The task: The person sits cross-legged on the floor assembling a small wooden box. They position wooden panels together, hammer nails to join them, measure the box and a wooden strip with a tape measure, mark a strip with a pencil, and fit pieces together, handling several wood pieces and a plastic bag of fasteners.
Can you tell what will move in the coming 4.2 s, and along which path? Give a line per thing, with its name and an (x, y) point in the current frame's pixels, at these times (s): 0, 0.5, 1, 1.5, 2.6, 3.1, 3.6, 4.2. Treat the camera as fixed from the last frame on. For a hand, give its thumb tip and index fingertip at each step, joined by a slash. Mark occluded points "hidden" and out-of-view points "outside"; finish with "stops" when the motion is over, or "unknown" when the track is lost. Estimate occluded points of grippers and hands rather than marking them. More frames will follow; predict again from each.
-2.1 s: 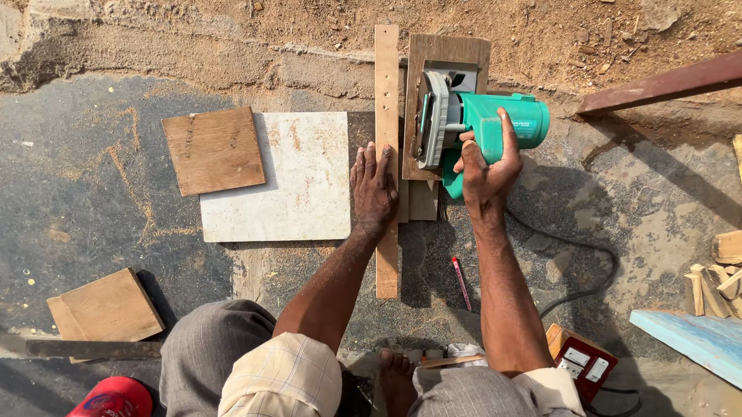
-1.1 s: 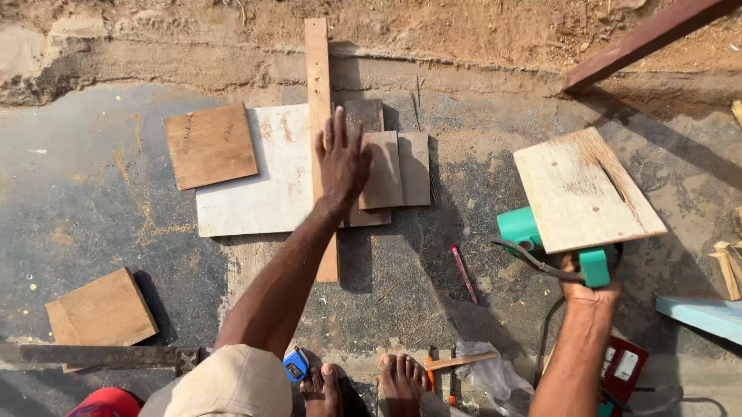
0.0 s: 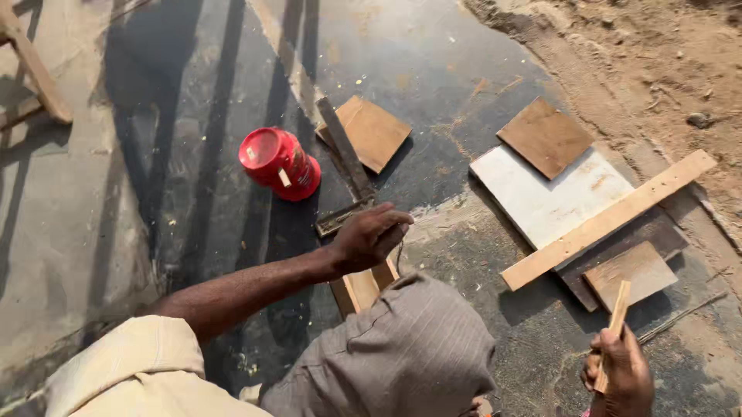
small rectangular plywood panel: (613, 334) (562, 298) (498, 253) (477, 385) (462, 307) (431, 373) (410, 361) (414, 348)
left hand: (404, 230)/(407, 222) (188, 313)/(176, 310) (445, 380)/(463, 368) (459, 415)/(477, 414) (280, 312)/(287, 305) (215, 228)/(220, 215) (443, 322)/(446, 304) (430, 316)/(425, 315)
right hand: (615, 330)/(610, 317) (490, 285)/(499, 265) (515, 253)/(538, 230) (495, 412)/(524, 354) (461, 322)/(489, 317) (432, 353)/(484, 360) (409, 351)/(455, 348) (400, 345)/(449, 346)

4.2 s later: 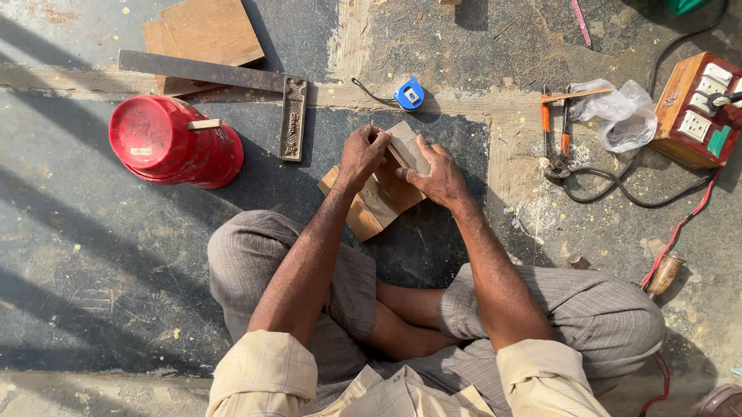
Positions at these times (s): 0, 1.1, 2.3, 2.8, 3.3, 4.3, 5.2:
small rectangular plywood panel: (409, 151) (463, 132) (405, 154) (402, 150) (399, 141) (415, 136) (389, 138)
partly assembled wooden box: (373, 197) (373, 197) (373, 197) (373, 197) (365, 190) (374, 206) (382, 210)
left hand: (389, 133)/(385, 139) (423, 156)/(428, 156) (379, 133)/(374, 134) (378, 132)/(372, 134) (372, 124)/(369, 124) (386, 112)/(387, 123) (352, 115)/(357, 128)
right hand: (398, 174)/(422, 135) (489, 137)/(451, 113) (403, 163)/(412, 136) (391, 178)/(412, 135) (396, 174)/(415, 127) (421, 188)/(445, 144) (414, 184)/(420, 154)

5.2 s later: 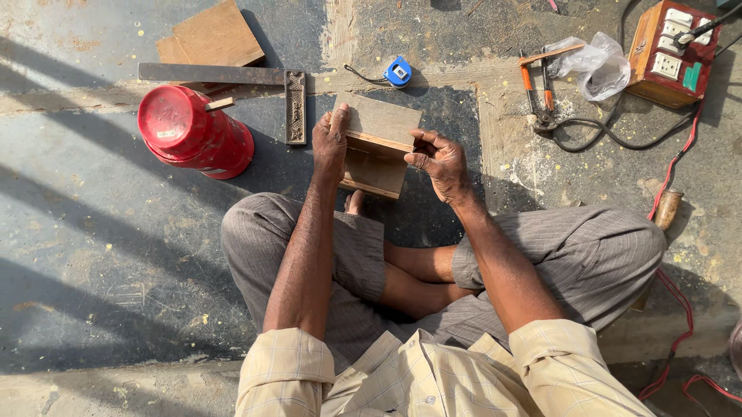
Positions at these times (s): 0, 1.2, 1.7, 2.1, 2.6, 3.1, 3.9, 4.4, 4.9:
small rectangular plywood panel: (379, 120) (378, 121) (380, 118) (377, 112) (383, 117) (368, 101) stops
right hand: (407, 159)/(410, 132) (405, 155)/(407, 144) (406, 149)/(410, 144) (409, 138)/(413, 131) (403, 192)/(406, 176) (410, 170)/(408, 167) (402, 171)/(404, 156) (394, 147)/(398, 113) (399, 130)/(413, 74)

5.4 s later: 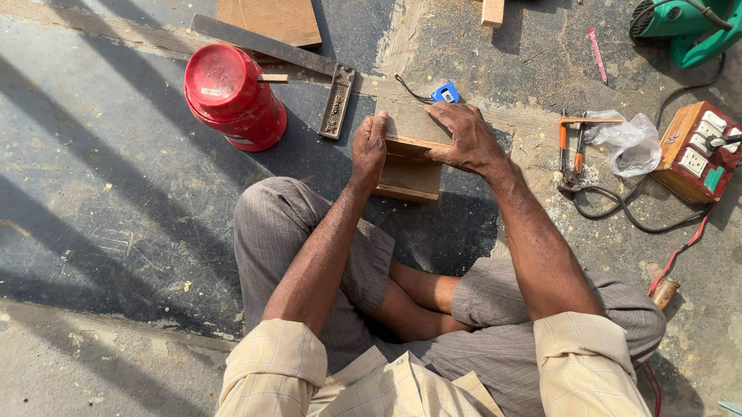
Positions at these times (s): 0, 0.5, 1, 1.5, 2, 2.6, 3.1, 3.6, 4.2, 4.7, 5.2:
small rectangular plywood panel: (414, 123) (416, 124) (422, 132) (425, 133) (428, 131) (432, 140) (428, 141) (425, 139) stops
partly assembled wooden box: (409, 167) (413, 168) (405, 172) (406, 173) (405, 173) (400, 180) (396, 180) (397, 179) (397, 176) stops
left hand: (379, 110)/(386, 120) (396, 141)/(375, 122) (446, 180)/(397, 125) (453, 181)/(404, 122) (454, 181)/(410, 122) (457, 187)/(420, 124) (452, 188)/(415, 130) (428, 166)/(393, 113) (387, 115)/(389, 126) (384, 119)/(387, 114) (405, 164)/(377, 112)
right hand: (427, 160)/(428, 107) (433, 156)/(438, 108) (434, 165)/(446, 120) (438, 169)/(455, 124) (433, 167)/(456, 124) (450, 161)/(457, 132) (442, 163)/(450, 134) (430, 174)/(447, 133) (425, 174)/(442, 133) (424, 175)/(441, 133) (431, 173)/(449, 126)

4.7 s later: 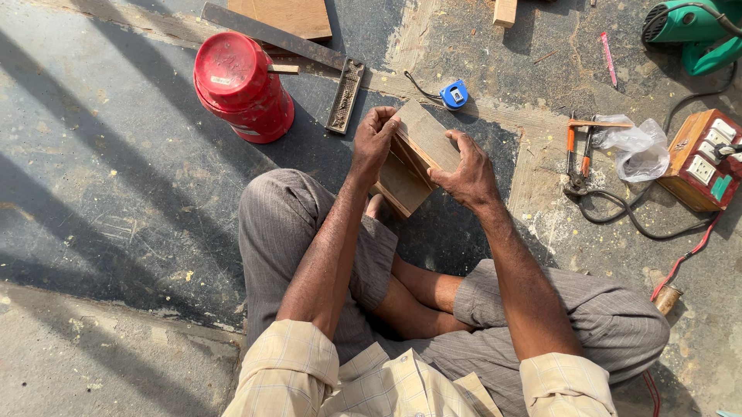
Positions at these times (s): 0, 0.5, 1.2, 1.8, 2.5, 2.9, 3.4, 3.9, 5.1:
small rectangular plywood panel: (428, 137) (430, 134) (438, 131) (456, 159) (434, 178) (427, 180) (478, 169) (492, 181) (492, 187)
partly assembled wooden box: (402, 175) (407, 173) (420, 169) (404, 149) (396, 134) (395, 133) (382, 134) (388, 130) (374, 144)
clear plastic bag of fasteners: (642, 158) (642, 158) (642, 158) (642, 158) (642, 158) (642, 158) (642, 158) (642, 158) (608, 203)
left hand: (392, 116)/(395, 111) (412, 162)/(386, 109) (376, 127)/(380, 118) (386, 134)/(352, 121) (399, 120)/(356, 84) (398, 126)/(357, 87) (388, 123)/(352, 79) (390, 119)/(361, 76) (374, 137)/(344, 98)
right hand: (430, 174)/(449, 133) (437, 173)/(458, 126) (455, 168)/(459, 113) (442, 165)/(454, 155) (430, 155)/(422, 158) (426, 166)/(420, 163) (472, 190)/(466, 194) (508, 195)/(507, 185) (573, 228)/(576, 230)

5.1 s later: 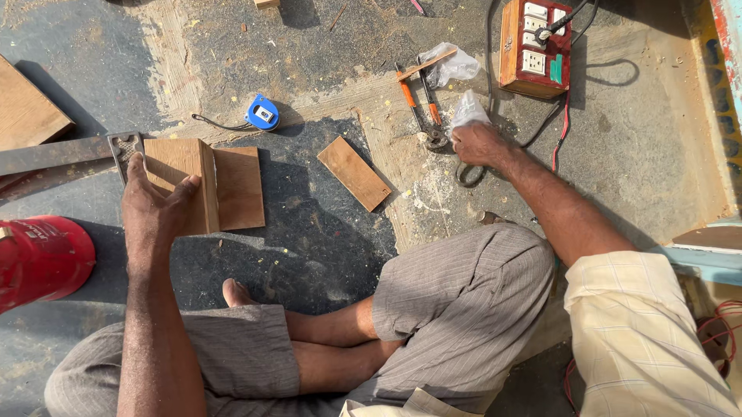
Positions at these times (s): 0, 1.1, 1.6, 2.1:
partly assembled wooden box: (203, 188) (215, 154) stops
left hand: (198, 180)/(134, 154) (166, 144)/(142, 121) (160, 146)/(147, 130) (164, 158)/(154, 143)
right hand: (456, 146)/(459, 146) (459, 128)/(464, 125) (477, 115)/(481, 115) (485, 124)/(481, 108)

